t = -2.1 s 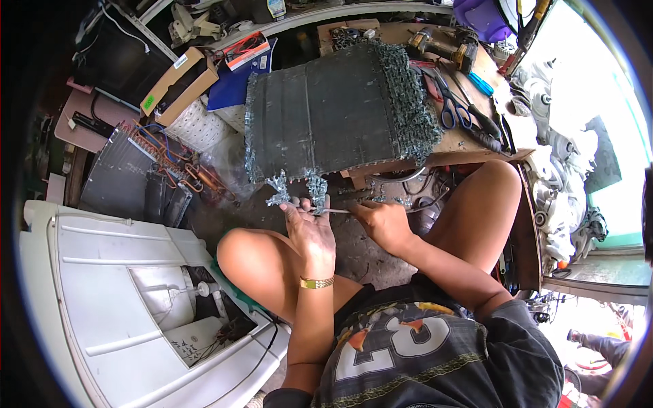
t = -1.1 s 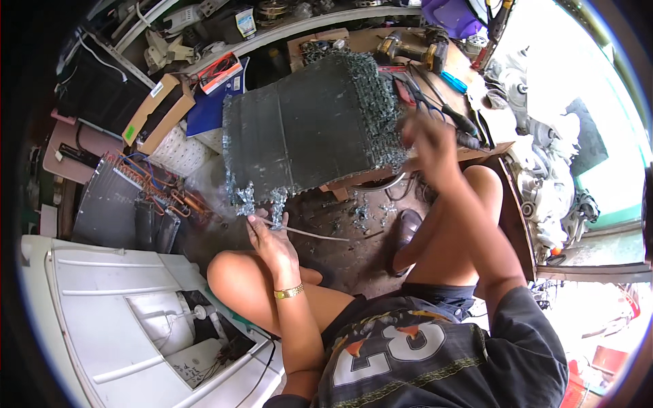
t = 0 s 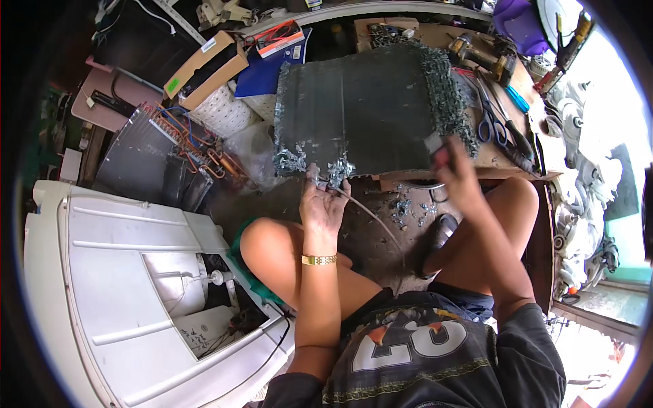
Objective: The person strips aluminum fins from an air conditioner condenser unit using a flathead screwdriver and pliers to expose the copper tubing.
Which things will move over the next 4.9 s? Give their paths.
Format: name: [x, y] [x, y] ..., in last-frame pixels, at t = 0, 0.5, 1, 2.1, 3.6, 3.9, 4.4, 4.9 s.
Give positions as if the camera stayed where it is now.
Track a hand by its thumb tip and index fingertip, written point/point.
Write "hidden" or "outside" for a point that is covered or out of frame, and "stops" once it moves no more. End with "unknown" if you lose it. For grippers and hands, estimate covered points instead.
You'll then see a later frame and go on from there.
thin copper tube with fin scraps: [357, 203] [365, 211] [369, 210] [358, 202] [359, 201] [356, 191] [351, 188] [361, 196]
red-handled utility knife: [440, 155] [400, 175] [408, 179] [387, 201] [371, 196] [365, 194] [363, 198] [372, 202]
left hand: [305, 174]/[313, 165] [321, 184]/[330, 177] [324, 182]/[339, 173] [345, 189]/[351, 187] [349, 190]/[354, 193] [349, 186]/[354, 183] [332, 188]/[352, 181] [343, 191]/[356, 188]
right hand: [440, 163]/[441, 145] [397, 189]/[392, 180] [411, 193]/[401, 189] [385, 216]/[398, 202] [369, 202]/[364, 175] [363, 198]/[360, 170] [368, 203]/[358, 175] [373, 210]/[364, 185]

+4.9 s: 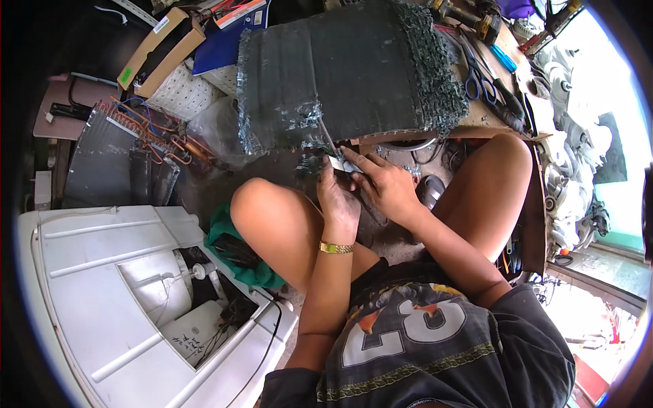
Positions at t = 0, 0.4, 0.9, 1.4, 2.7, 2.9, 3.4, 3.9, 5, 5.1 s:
thin copper tube with fin scraps: [341, 163] [337, 158] [344, 162] [342, 158] [351, 161] [350, 160] [347, 160] [356, 160] [378, 165] [373, 168]
red-handled utility knife: [355, 169] [345, 163] [361, 165] [361, 165] [367, 176] [367, 177] [383, 179] [384, 148] [403, 119] [414, 117]
left hand: [320, 160]/[335, 156] [324, 157]/[335, 152] [332, 156]/[336, 153] [326, 162]/[345, 165] [339, 161]/[357, 161] [338, 160]/[354, 163] [326, 159]/[341, 154] [337, 162]/[354, 146] [369, 172]/[367, 171] [366, 174]/[365, 170]
right hand: [356, 178]/[344, 151] [349, 167]/[344, 143] [362, 168]/[368, 153] [361, 177]/[368, 154] [375, 194]/[379, 171] [376, 195]/[380, 170] [376, 190]/[387, 170] [359, 157]/[362, 158] [378, 123]/[387, 103] [380, 129]/[384, 107]

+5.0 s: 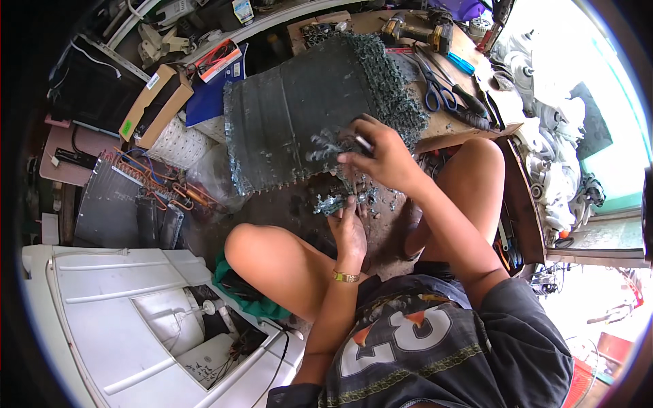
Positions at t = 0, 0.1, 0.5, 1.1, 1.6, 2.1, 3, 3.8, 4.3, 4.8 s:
thin copper tube with fin scraps: [353, 189] [349, 192] [350, 192] [343, 187] [343, 192] [344, 196] [351, 200] [360, 213] [363, 220] [355, 225]
red-handled utility knife: [365, 144] [374, 140] [371, 152] [368, 165] [358, 177] [393, 159] [362, 181] [370, 178] [363, 163] [420, 32]
left hand: [348, 197]/[346, 197] [345, 199]/[345, 196] [344, 202]/[339, 195] [346, 189]/[340, 182] [355, 194]/[353, 187] [344, 185]/[349, 183] [341, 187]/[350, 189] [352, 193]/[364, 194] [342, 188]/[355, 196] [336, 189]/[346, 198]
right hand: [344, 152]/[349, 132] [345, 157]/[347, 137] [345, 165]/[351, 159] [346, 181]/[347, 166] [349, 186]/[346, 172] [369, 159]/[373, 162] [353, 184]/[357, 165] [366, 195]/[349, 160] [365, 176]/[350, 150] [398, 43]/[410, 11]

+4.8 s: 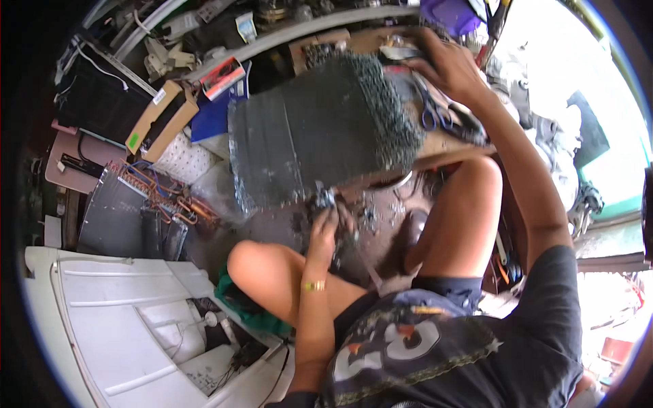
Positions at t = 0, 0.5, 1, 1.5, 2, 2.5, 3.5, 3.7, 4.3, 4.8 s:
thin copper tube with fin scraps: [353, 243] [343, 199] [312, 201] [344, 193] [375, 193] [377, 199] [378, 198] [378, 200] [378, 203] [366, 176]
red-handled utility knife: [413, 54] [365, 198] [341, 205] [374, 200] [386, 171] [372, 173] [368, 171] [368, 173] [373, 177] [384, 178]
left hand: [335, 208]/[345, 216] [318, 187]/[325, 181] [285, 188]/[299, 186] [321, 173]/[323, 170] [359, 156]/[355, 160] [358, 161]/[350, 158] [355, 160]/[352, 157] [356, 161]/[351, 157] [358, 158]/[351, 155] [346, 160]/[345, 160]
right hand: [393, 66]/[404, 33] [346, 212]/[352, 193] [332, 216]/[334, 189] [361, 207]/[374, 182] [387, 172]/[396, 162] [381, 173]/[383, 160] [371, 170]/[374, 162] [373, 170]/[373, 161] [377, 175]/[379, 169] [371, 180]/[384, 175]

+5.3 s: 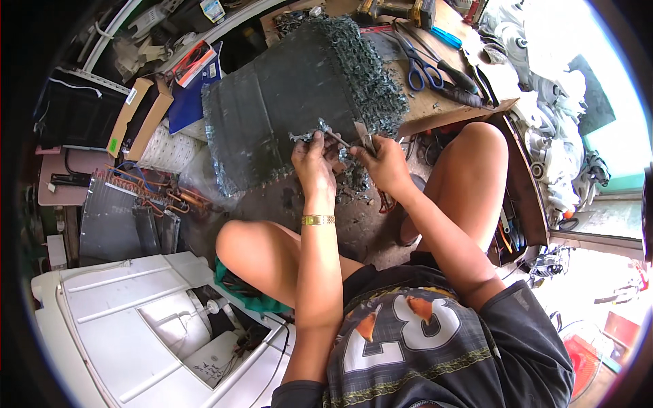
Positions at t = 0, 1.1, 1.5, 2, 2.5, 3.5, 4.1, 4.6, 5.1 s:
thin copper tube with fin scraps: [348, 148] [345, 174] [341, 177] [348, 182] [343, 187] [330, 181] [339, 185] [342, 186] [349, 175]
red-handled utility knife: [370, 150] [398, 130] [410, 122] stops
blue-handled scissors: [418, 66] [418, 66] [413, 57] [427, 79] [382, 119] [362, 155] [347, 163] [344, 166] [352, 155]
left hand: [317, 131]/[318, 134] [297, 152]/[315, 149] [324, 154]/[332, 148] [340, 157]/[349, 150] [346, 167]/[354, 170] [320, 152]/[323, 142] [329, 166]/[331, 164] [331, 168]/[331, 162] [339, 159]/[340, 153]
right hand: [352, 152]/[362, 152] [417, 50]/[419, 56] [422, 68]/[423, 67] [433, 97]/[424, 59] [428, 120]/[396, 89] [382, 186]/[382, 163] [375, 187]/[367, 150] [373, 189]/[359, 153] [382, 175]/[364, 144]

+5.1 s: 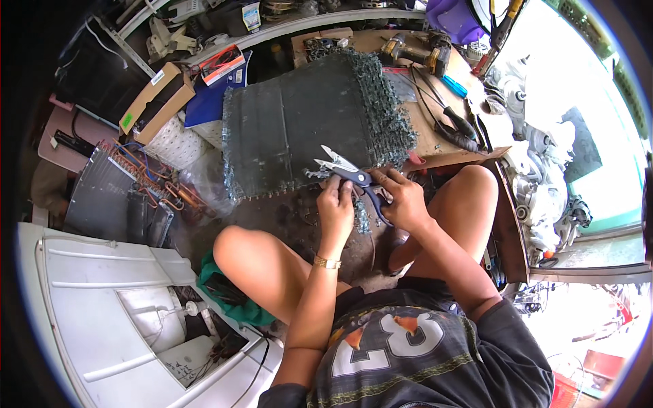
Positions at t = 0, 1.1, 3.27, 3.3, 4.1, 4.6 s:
thin copper tube with fin scraps: [353, 199] [361, 200] [357, 193] [357, 193] [271, 183] [292, 229]
blue-handled scissors: [362, 180] [371, 176] [391, 181] [391, 182] [405, 175] [404, 194]
left hand: [347, 182]/[348, 178] [362, 183]/[363, 173] [361, 187]/[366, 185] [360, 186]/[363, 185] [334, 194]/[338, 183] [311, 193]/[307, 189]
right hand: [383, 203]/[371, 172] [388, 200]/[381, 164] [411, 211]/[400, 176] [410, 212]/[400, 179] [412, 212]/[414, 172] [426, 211]/[417, 183]

